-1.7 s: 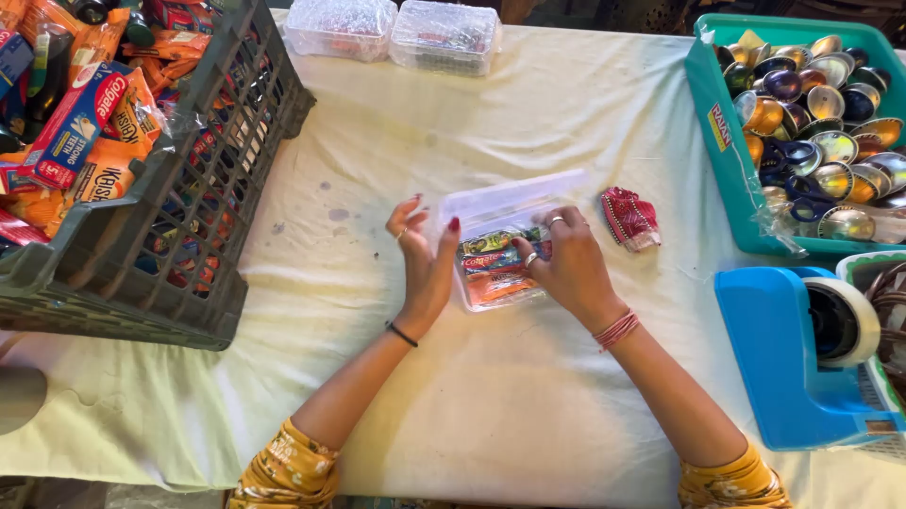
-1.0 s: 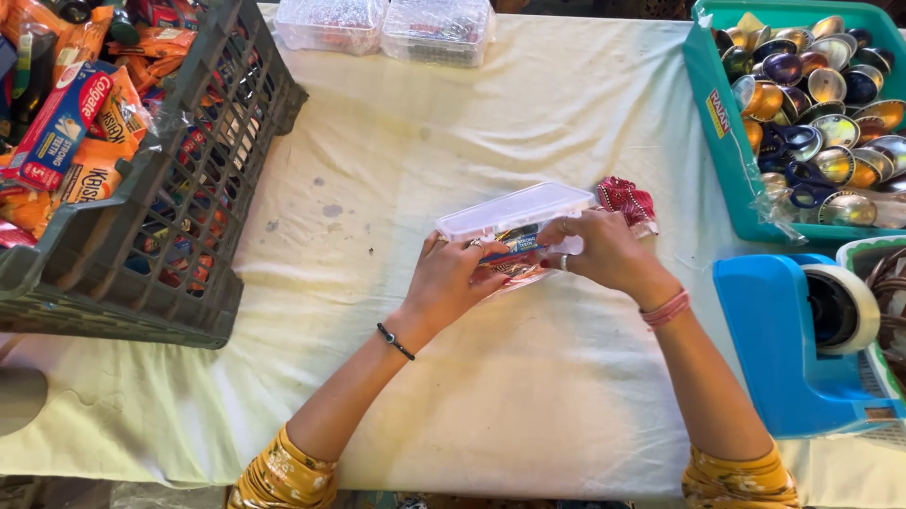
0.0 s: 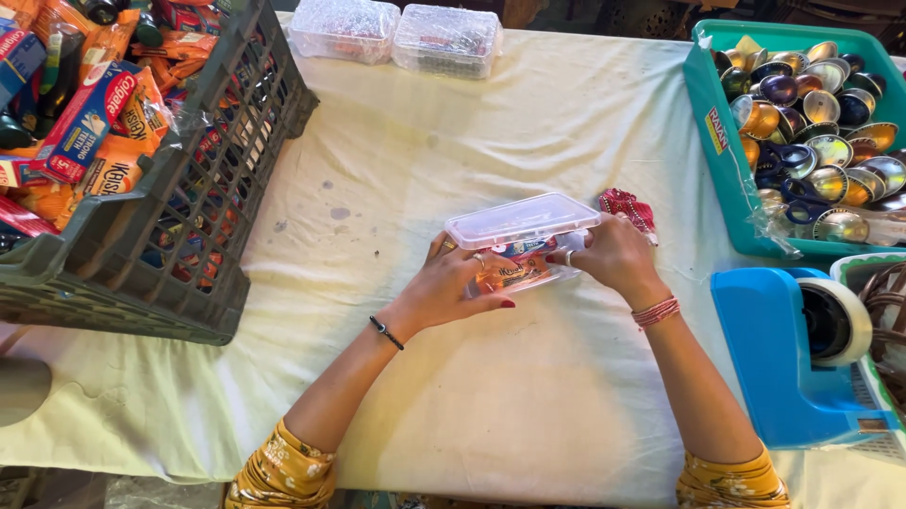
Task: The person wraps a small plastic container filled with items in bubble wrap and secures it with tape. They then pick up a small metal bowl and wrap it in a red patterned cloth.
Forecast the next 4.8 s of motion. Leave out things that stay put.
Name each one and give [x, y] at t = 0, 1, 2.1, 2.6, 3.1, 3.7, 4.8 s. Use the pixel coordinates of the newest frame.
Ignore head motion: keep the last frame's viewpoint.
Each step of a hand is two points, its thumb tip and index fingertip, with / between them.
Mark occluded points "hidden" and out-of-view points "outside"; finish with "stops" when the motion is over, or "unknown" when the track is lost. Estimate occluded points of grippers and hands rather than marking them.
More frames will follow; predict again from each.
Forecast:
clear plastic container with toiletries: [522, 246] [519, 228] stops
sheet of bubble wrap: hidden hidden hidden hidden [74, 488] [526, 228] [546, 172]
left hand: [508, 304]/[510, 268] [508, 282]/[497, 218] [421, 372]/[412, 308] unknown
right hand: [552, 262]/[590, 258] [553, 264]/[551, 252] [511, 270]/[523, 219] [511, 272]/[521, 221] [508, 272]/[521, 221] [567, 244]/[572, 221] [660, 203]/[678, 156]

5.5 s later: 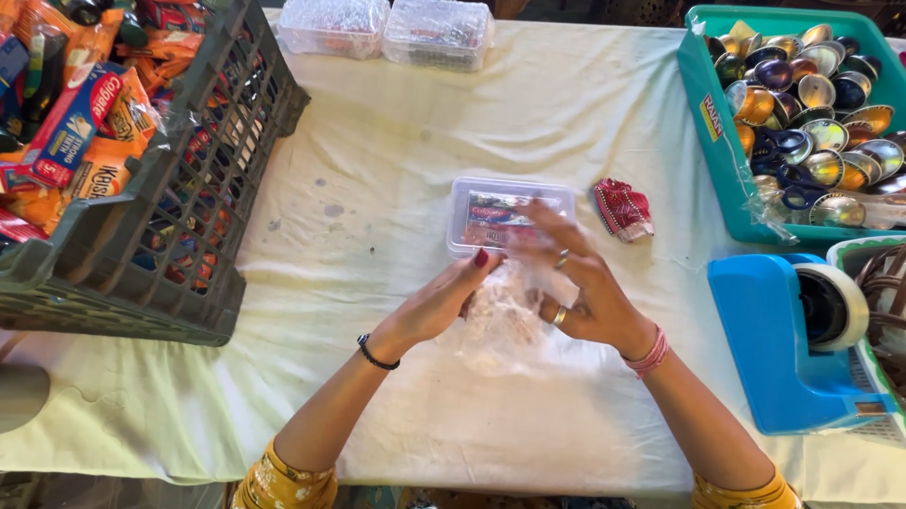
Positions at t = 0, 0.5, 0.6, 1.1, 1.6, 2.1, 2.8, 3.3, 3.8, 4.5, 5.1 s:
sheet of bubble wrap: [507, 314] [526, 293] [536, 298] [524, 309] [534, 276] [536, 298] [527, 337] [527, 327] [550, 270] [536, 263] [498, 278]
left hand: [484, 259]/[493, 284] [471, 286]/[470, 262] [466, 285]/[457, 285] [475, 250]/[474, 244] [452, 222]/[456, 245] [456, 245]/[466, 215] [448, 221]/[450, 219] [431, 213]/[435, 206] [486, 269]/[440, 235] [405, 204]/[403, 201] [485, 245]/[444, 261]
right hand: [532, 293]/[514, 241] [580, 231]/[577, 230] [579, 224]/[577, 224] [559, 247]/[554, 243] [624, 196]/[619, 198] [592, 208]/[585, 212] [507, 283]/[530, 293] [537, 252]/[531, 242] [622, 195]/[606, 190] [613, 197]/[613, 201] [588, 221]/[587, 222]

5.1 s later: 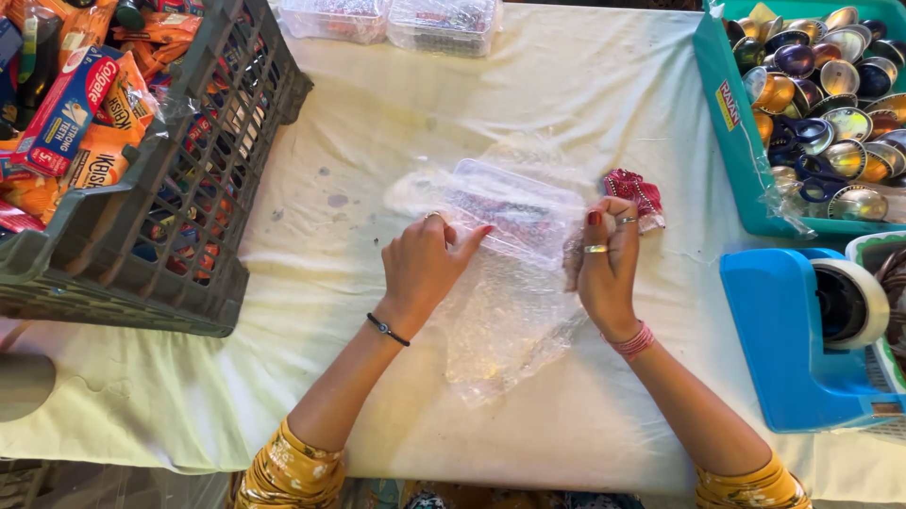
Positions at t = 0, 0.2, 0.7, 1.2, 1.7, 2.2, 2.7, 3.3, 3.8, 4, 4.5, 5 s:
sheet of bubble wrap: [503, 269] [503, 264] [521, 263] [515, 266] [515, 262] [565, 255] [544, 274] [508, 300] [490, 319] [467, 310] [478, 273] [482, 266]
left hand: [490, 235]/[448, 252] [477, 237]/[452, 251] [435, 212]/[446, 211] [447, 215]/[433, 194] [410, 185]/[432, 193] [367, 185]/[383, 190] [446, 244]/[429, 219] [409, 196]/[405, 201] [464, 243]/[463, 239] [442, 224]/[439, 227] [414, 226]/[410, 188] [388, 201]/[385, 200]
right hand: [596, 211]/[594, 212] [602, 207]/[600, 210] [615, 193]/[611, 200] [592, 211]/[593, 212] [606, 204]/[606, 207] [641, 189]/[642, 195] [597, 202]/[599, 205] [570, 220]/[568, 219] [541, 253]/[531, 239] [538, 272]/[542, 266] [600, 215]/[597, 206] [604, 223]/[588, 211]

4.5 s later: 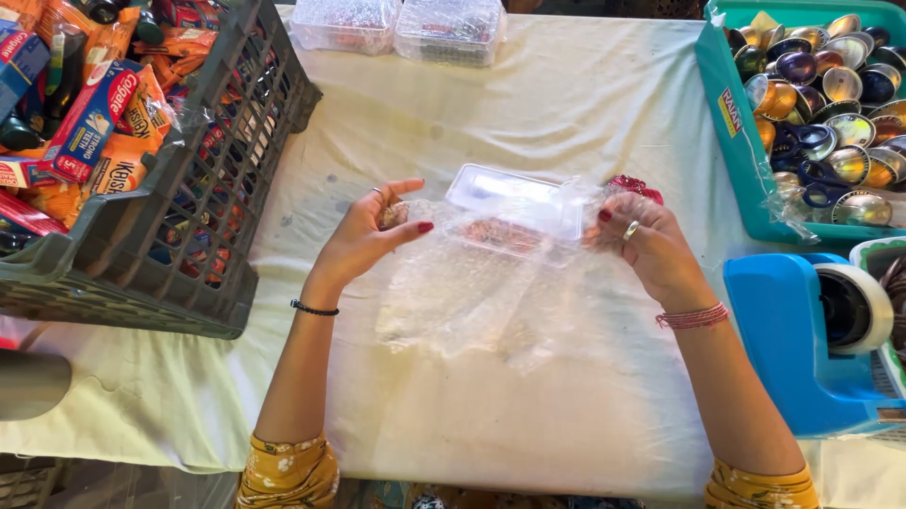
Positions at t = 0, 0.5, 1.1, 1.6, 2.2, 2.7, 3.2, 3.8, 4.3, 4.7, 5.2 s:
clear plastic container with toiletries: [512, 215] [512, 215] [512, 215] [512, 215] [512, 215] [512, 215] [512, 215] [512, 215] [515, 222] [530, 223] [653, 185]
sheet of bubble wrap: [488, 276] [492, 269] [506, 251] [517, 253] [523, 247] [563, 273] [552, 280] [473, 286] [466, 288] [470, 287] [468, 277]
left hand: [426, 228]/[422, 191] [401, 203]/[398, 203] [395, 188]/[391, 208] [397, 199]/[407, 219] [409, 204]/[421, 212] [464, 223]/[462, 224] [451, 219]/[452, 225] [395, 228]/[385, 203] [543, 350]/[558, 276] [544, 343]/[552, 263] [548, 319]/[529, 233]
right hand: [611, 220]/[608, 211] [614, 227]/[598, 215] [620, 230]/[605, 214] [627, 227]/[607, 207] [628, 209]/[619, 206] [479, 324]/[471, 296] [481, 353]/[458, 327] [567, 237]/[569, 198] [591, 216]/[577, 206] [603, 210]/[595, 207] [721, 183]/[733, 164]

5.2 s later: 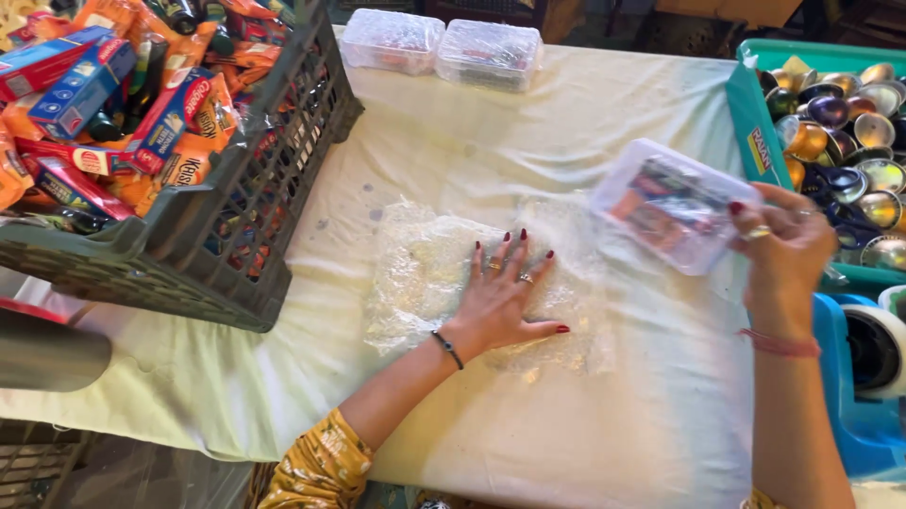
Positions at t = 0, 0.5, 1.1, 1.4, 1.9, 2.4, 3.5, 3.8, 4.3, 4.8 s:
clear plastic container with toiletries: [674, 206] [604, 227] [553, 249] [539, 249] [538, 248] [566, 235] [544, 266] [537, 259] [565, 255] [550, 258]
sheet of bubble wrap: [488, 286] [522, 279] [529, 270] [525, 268] [524, 252] [539, 266] [521, 276] [518, 267] [537, 265] [538, 264]
left hand: [566, 331]/[551, 246] [554, 231]/[528, 198] [527, 308]/[478, 221] [514, 296]/[473, 233] [460, 218]/[470, 191] [484, 244]/[476, 243] [461, 224]/[454, 225] [464, 232]/[438, 195] [533, 328]/[458, 239] [529, 327]/[464, 242]
right hand: [741, 208]/[753, 190] [634, 259]/[652, 231] [560, 310]/[542, 295] [549, 309]/[535, 298] [557, 312]/[542, 271] [604, 286]/[593, 249] [600, 300]/[584, 252] [579, 303]/[570, 249] [551, 292]/[562, 255] [518, 317]/[537, 272]

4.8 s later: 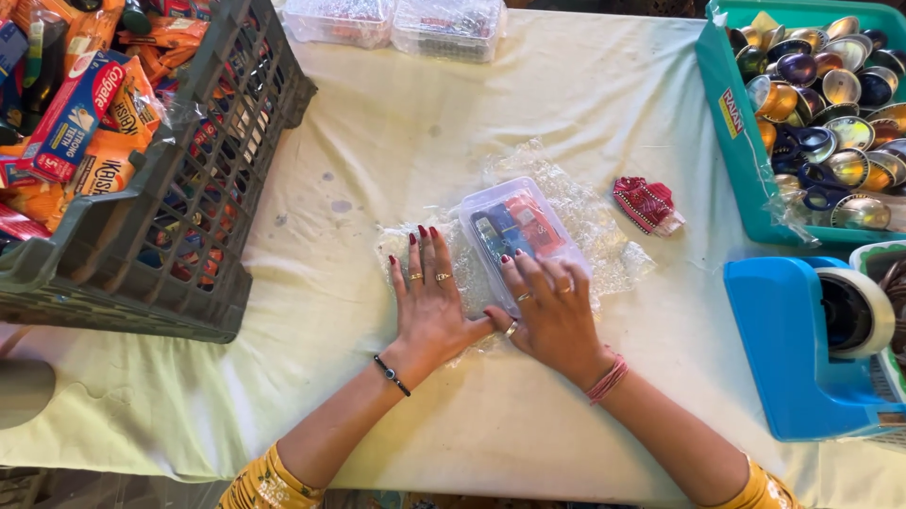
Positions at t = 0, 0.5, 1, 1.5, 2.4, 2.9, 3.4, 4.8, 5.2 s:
clear plastic container with toiletries: [524, 243] [519, 243] [512, 244] [507, 246] [512, 244] [524, 269] stops
left hand: [505, 316]/[432, 232] [495, 328]/[430, 224] [419, 262]/[338, 238] [446, 240]/[445, 262] [483, 225]/[499, 191] [507, 255]/[508, 225] [514, 244]/[518, 231] [542, 254]/[534, 242] [539, 252]/[522, 241]
right hand: [492, 308]/[509, 260] [503, 301]/[521, 238] [496, 303]/[512, 239] [496, 307]/[505, 245] [551, 276]/[544, 250] [591, 264]/[572, 236] [570, 254]/[560, 239] [558, 244]/[554, 232] [552, 284]/[548, 255]

